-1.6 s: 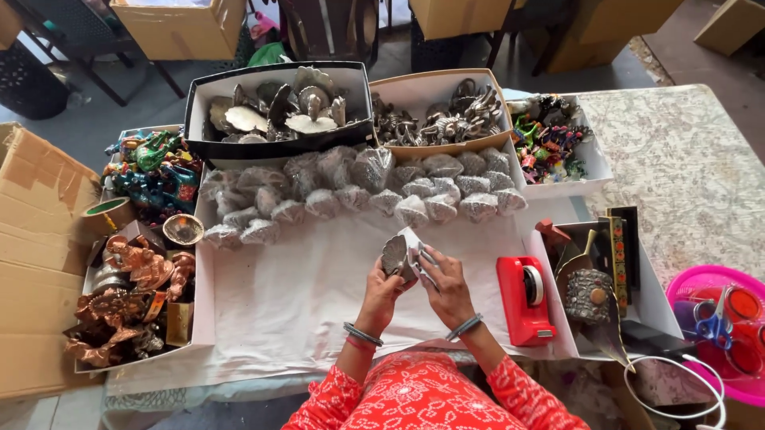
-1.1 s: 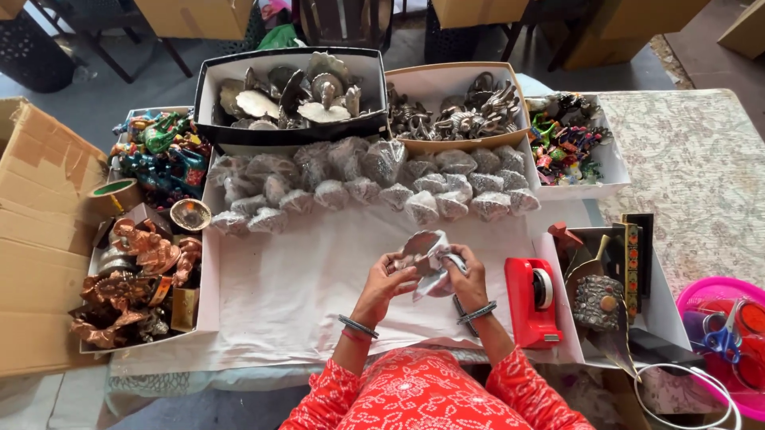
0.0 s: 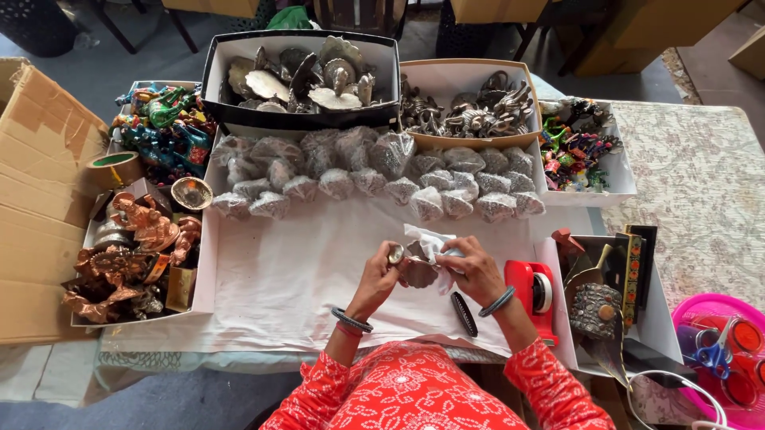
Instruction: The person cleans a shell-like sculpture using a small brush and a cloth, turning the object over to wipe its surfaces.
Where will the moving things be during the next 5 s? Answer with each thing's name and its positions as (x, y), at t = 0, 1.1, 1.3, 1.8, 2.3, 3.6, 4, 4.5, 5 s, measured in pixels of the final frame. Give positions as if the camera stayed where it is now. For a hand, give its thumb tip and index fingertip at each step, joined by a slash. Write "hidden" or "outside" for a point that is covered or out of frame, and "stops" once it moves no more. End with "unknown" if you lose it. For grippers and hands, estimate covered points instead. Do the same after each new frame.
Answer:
silver shell-like metal sculpture: (417, 268) (426, 281) (422, 276) (413, 248) (402, 245) (426, 259) (422, 261) (409, 271) (395, 252)
white cleaning cloth: (430, 247) (420, 243) (419, 236) (428, 263) (411, 286) (441, 291) (438, 288) (422, 249) (404, 291)
left hand: (407, 258)/(404, 254) (417, 270)/(417, 263) (412, 267)/(410, 260) (404, 263)/(400, 256) (392, 260)/(385, 253) (422, 274)/(409, 263) (417, 271)/(413, 263) (407, 267)/(414, 264) (393, 259)/(396, 252)
right hand: (445, 269)/(436, 259) (432, 267)/(420, 258) (436, 259)/(426, 251) (431, 280)/(426, 261) (419, 311)/(405, 297) (452, 264)/(447, 259) (442, 266)/(437, 267) (426, 263)/(421, 241) (413, 296)/(409, 276)

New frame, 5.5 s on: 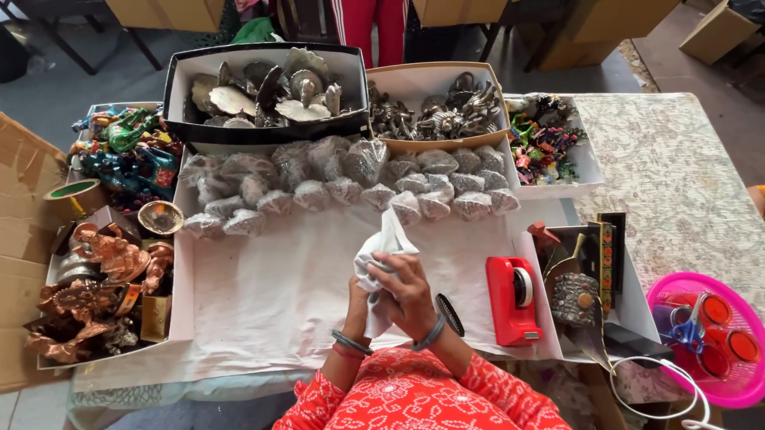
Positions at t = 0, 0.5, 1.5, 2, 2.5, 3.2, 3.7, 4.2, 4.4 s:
silver shell-like metal sculpture: (372, 251) (369, 249) (379, 256) (369, 266) (366, 263) (381, 252) (380, 255) (393, 255) (379, 248)
white cleaning cloth: (382, 257) (410, 267) (420, 275) (393, 268) (392, 275) (389, 280) (409, 274) (398, 269) (397, 303)
left hand: (376, 273)/(381, 267) (365, 260)/(363, 257) (370, 262)/(371, 259) (361, 260)/(366, 257) (359, 257)/(363, 254) (373, 260)/(371, 256) (373, 258)/(371, 258) (385, 264)/(384, 261) (371, 255)/(368, 253)
right hand: (381, 289)/(370, 266) (428, 270)/(426, 258) (432, 271)/(431, 266) (408, 299)/(391, 282) (402, 285)/(386, 268) (400, 276)/(401, 261) (426, 269)/(422, 258) (398, 283)/(401, 266) (403, 289)/(408, 280)

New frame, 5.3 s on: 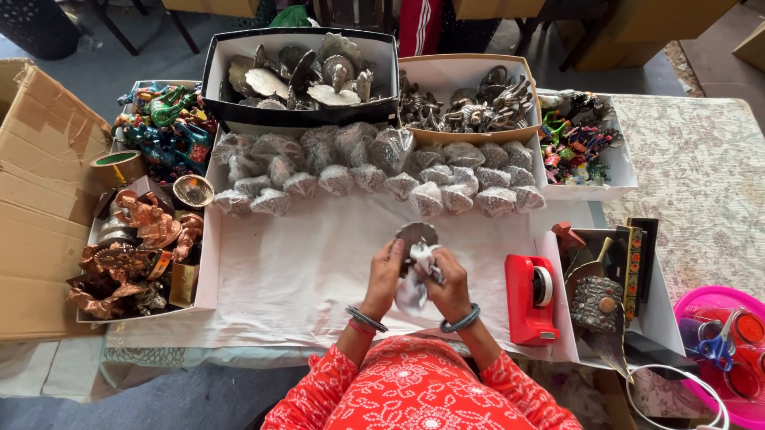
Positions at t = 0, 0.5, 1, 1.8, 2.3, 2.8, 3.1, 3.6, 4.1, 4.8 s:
silver shell-like metal sculpture: (416, 241) (411, 246) (418, 255) (411, 267) (418, 266) (407, 266) (411, 256) (399, 250) stops
white cleaning cloth: (416, 277) (436, 240) (436, 233) (424, 232) (432, 226) (410, 229) (439, 209) (429, 228) (423, 230) (424, 240)
left hand: (400, 243)/(413, 245) (421, 264)/(417, 240) (421, 275)/(425, 255) (428, 275)/(426, 257) (422, 276)/(420, 263) (419, 271)/(410, 267) (412, 269)/(410, 251) (411, 267)/(406, 251) (408, 269)/(409, 250) (415, 262)/(405, 240)
right hand: (417, 266)/(426, 260) (454, 254)/(451, 234) (444, 256)/(443, 243) (417, 266)/(420, 253) (429, 253)/(432, 247) (412, 257)/(416, 256) (440, 233)/(445, 229) (419, 264)/(418, 248) (426, 273)/(414, 258) (441, 262)/(438, 246)

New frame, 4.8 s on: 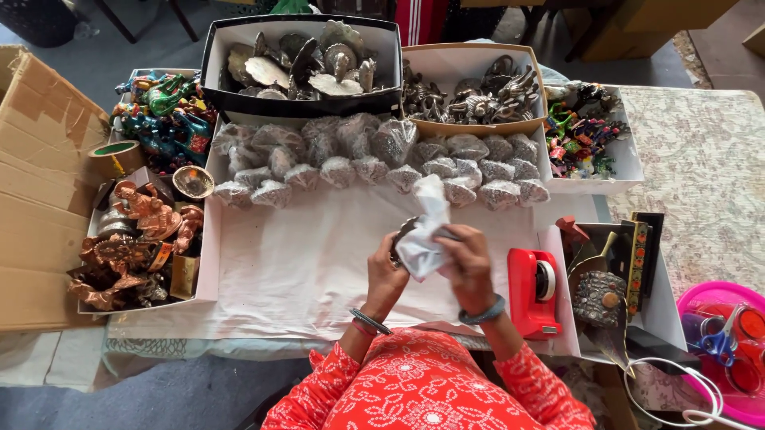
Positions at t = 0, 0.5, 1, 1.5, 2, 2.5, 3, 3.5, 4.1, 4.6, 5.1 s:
silver shell-like metal sculpture: (402, 240) (400, 248) (407, 260) (406, 240) (403, 240) (396, 235) (405, 236) (408, 240) (413, 247) (429, 278) (404, 233)
white cleaning cloth: (424, 233) (413, 233) (416, 238) (459, 223) (509, 212) (416, 231) (427, 261) (469, 250) (433, 245) (419, 254) (443, 254)
left hand: (416, 256)/(405, 233) (405, 260)/(395, 226) (417, 262)/(399, 216) (400, 255)/(387, 219) (394, 252)/(385, 226) (394, 256)/(388, 223) (392, 250)/(388, 223) (396, 253)/(394, 226) (414, 265)/(418, 247) (423, 274)/(408, 228) (392, 247)/(369, 218)
right hand: (441, 255)/(438, 239) (419, 267)/(412, 261) (425, 246)/(422, 238) (476, 225)/(473, 214) (541, 223)/(542, 217) (413, 270)/(410, 252) (435, 278)/(432, 270) (493, 247)/(488, 243) (433, 255)/(441, 242) (433, 254)/(430, 239) (445, 251)/(444, 243)

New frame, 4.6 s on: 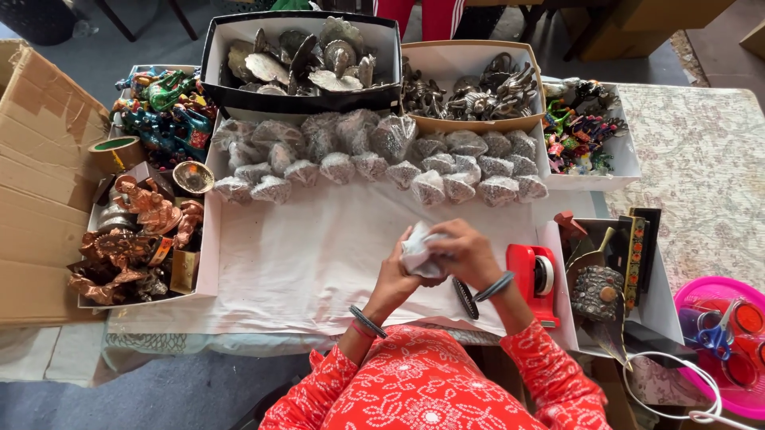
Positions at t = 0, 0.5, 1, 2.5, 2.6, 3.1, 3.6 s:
silver shell-like metal sculpture: (430, 275) (406, 230) (418, 239) (448, 239) (447, 240) (449, 235) (438, 227)
white cleaning cloth: (421, 251) (444, 251) (439, 243) (523, 314) (518, 316) (520, 262) (463, 223)
left hand: (424, 271)/(410, 225) (393, 243)/(371, 214) (408, 238)/(420, 235) (437, 240)/(437, 236) (436, 240)/(436, 236) (447, 255)/(435, 242) (436, 251)/(439, 242)
right hand: (435, 252)/(431, 236) (446, 249)/(445, 240) (440, 243)/(439, 233) (524, 318)/(526, 314) (520, 318)/(524, 315) (519, 268)/(526, 260) (457, 242)/(448, 225)

